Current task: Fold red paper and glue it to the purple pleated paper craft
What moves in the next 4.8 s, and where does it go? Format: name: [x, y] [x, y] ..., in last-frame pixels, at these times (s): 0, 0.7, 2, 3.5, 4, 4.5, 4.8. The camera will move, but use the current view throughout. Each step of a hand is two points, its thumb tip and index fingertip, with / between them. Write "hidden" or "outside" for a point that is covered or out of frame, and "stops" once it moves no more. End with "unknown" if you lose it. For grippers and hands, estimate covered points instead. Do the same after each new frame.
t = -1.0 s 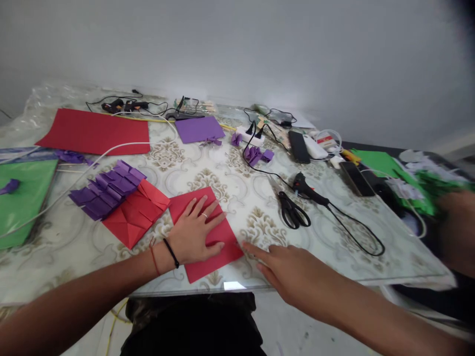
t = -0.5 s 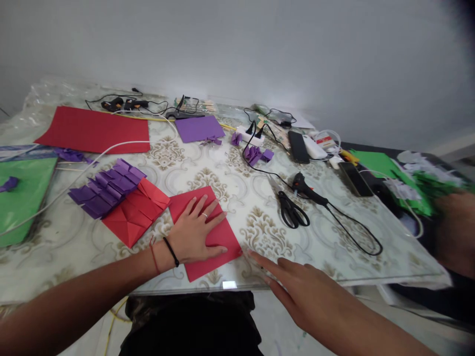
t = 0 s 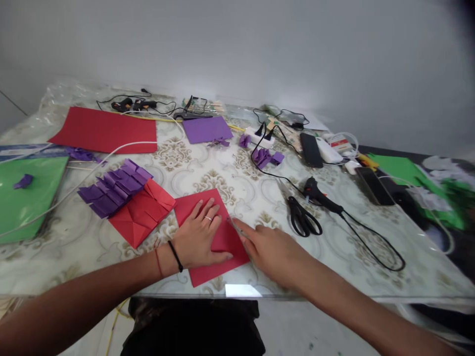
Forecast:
folded red paper sheet: [211, 234] [214, 240] [235, 270] [226, 237] [218, 237] [215, 233] [217, 256]
clear plastic ruler: [240, 232] [241, 193] [247, 201] stops
purple pleated and red paper craft: [128, 200] [128, 200] [128, 200] [127, 201] [118, 187] stops
left hand: [232, 258]/[219, 219] [232, 253]/[222, 223] [227, 288]/[196, 214] [174, 225]/[184, 203] [131, 219]/[160, 201] [173, 233]/[189, 211] [187, 268]/[203, 232]
right hand: [245, 237]/[233, 220] [237, 190]/[233, 175] [244, 241]/[240, 258] [278, 243]/[263, 236] [266, 266]/[249, 263] [225, 282]/[218, 281] [225, 280]/[221, 282]

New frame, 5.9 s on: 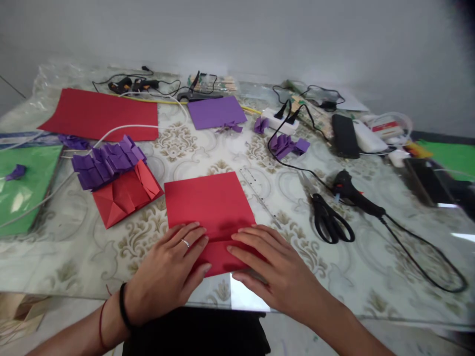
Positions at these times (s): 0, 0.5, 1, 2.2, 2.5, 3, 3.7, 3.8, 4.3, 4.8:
left hand: [206, 260]/[212, 239] [206, 265]/[214, 246] [204, 276]/[216, 251] [209, 263]/[222, 254] [209, 269]/[225, 255] [221, 251]/[234, 244] [218, 252]/[231, 246] [218, 254]/[232, 246] [217, 264]/[233, 245] [214, 268]/[230, 249]
right hand: [232, 267]/[227, 250] [234, 256]/[224, 239] [233, 253]/[223, 236] [232, 263]/[224, 239] [237, 261]/[230, 240] [241, 259]/[234, 242] [245, 261]/[235, 240] stops

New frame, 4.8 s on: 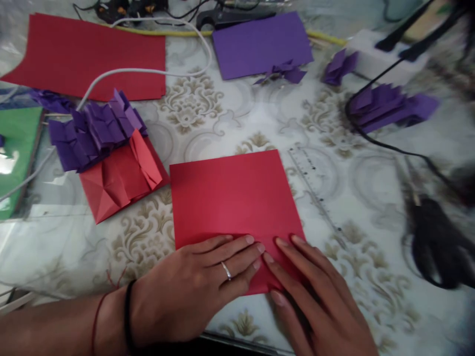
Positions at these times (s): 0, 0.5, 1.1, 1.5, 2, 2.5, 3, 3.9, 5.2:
left hand: [234, 292]/[258, 269] [230, 289]/[255, 265] [240, 318]/[269, 273] [245, 286]/[269, 281] [245, 288]/[281, 278] [243, 291]/[269, 279] [244, 290]/[296, 295] [239, 288]/[289, 293] [241, 299]/[278, 297]
right hand: [276, 288]/[264, 256] [275, 285]/[265, 254] [280, 285]/[266, 253] [281, 282]/[266, 253] [291, 282]/[271, 253] [285, 324]/[266, 281] [311, 313]/[290, 276] [273, 268]/[291, 239] [280, 278]/[276, 268]

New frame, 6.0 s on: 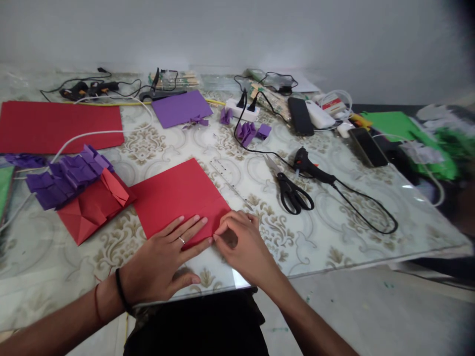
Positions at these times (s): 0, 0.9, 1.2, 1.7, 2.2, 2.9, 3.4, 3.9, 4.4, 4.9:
folded red paper sheet: [183, 205] [182, 206] [182, 206] [183, 207] [183, 210] [183, 211] [182, 212] [182, 210] [183, 210] [191, 218]
left hand: [200, 279]/[214, 238] [208, 270]/[214, 240] [202, 255]/[204, 253] [188, 266]/[200, 256] [176, 242]/[200, 228] [184, 248]/[205, 226] [185, 251]/[205, 228] [187, 261]/[206, 228] [186, 259]/[207, 234] [186, 269]/[203, 250]
right hand: [219, 234]/[219, 239] [220, 228]/[217, 232] [220, 232]/[218, 236] [216, 236]/[216, 241] [207, 242]/[206, 248] [187, 257]/[185, 268] [164, 273]/[162, 289] [203, 242]/[205, 252] [231, 223]/[235, 232] [241, 200]/[237, 195]

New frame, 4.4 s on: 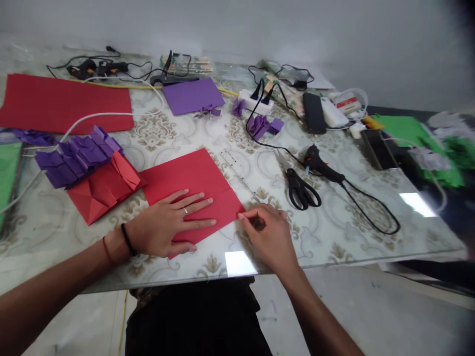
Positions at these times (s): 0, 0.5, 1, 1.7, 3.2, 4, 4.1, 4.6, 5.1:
folded red paper sheet: [191, 198] [200, 205] [202, 214] [197, 217] [194, 212] stops
left hand: [194, 245]/[216, 222] [195, 253]/[212, 237] [183, 245]/[199, 230] [192, 232]/[193, 198] [196, 223]/[192, 188] [204, 223]/[192, 183] [204, 224]/[193, 183] [205, 227]/[196, 183] [201, 224]/[197, 185]
right hand: [240, 214]/[243, 222] [253, 191]/[248, 186] [231, 199]/[234, 177] [217, 210]/[208, 180] [197, 215]/[191, 186] [203, 230]/[195, 199] stops

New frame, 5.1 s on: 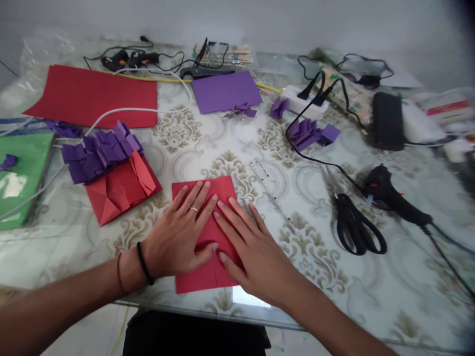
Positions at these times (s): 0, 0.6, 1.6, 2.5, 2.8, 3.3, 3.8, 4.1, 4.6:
left hand: [216, 244]/[217, 198] [214, 243]/[217, 199] [214, 241]/[217, 199] [225, 254]/[215, 201] [225, 255]/[221, 198] [229, 272]/[227, 203] [228, 266]/[225, 201] [214, 235]/[223, 201] [217, 238]/[228, 203]
right hand: [220, 250]/[212, 214] [220, 249]/[211, 214] [225, 222]/[224, 199] [226, 209]/[221, 190] [229, 221]/[224, 196] [237, 236]/[228, 207] [236, 233]/[228, 206] [239, 251]/[219, 224] [246, 275]/[218, 248]

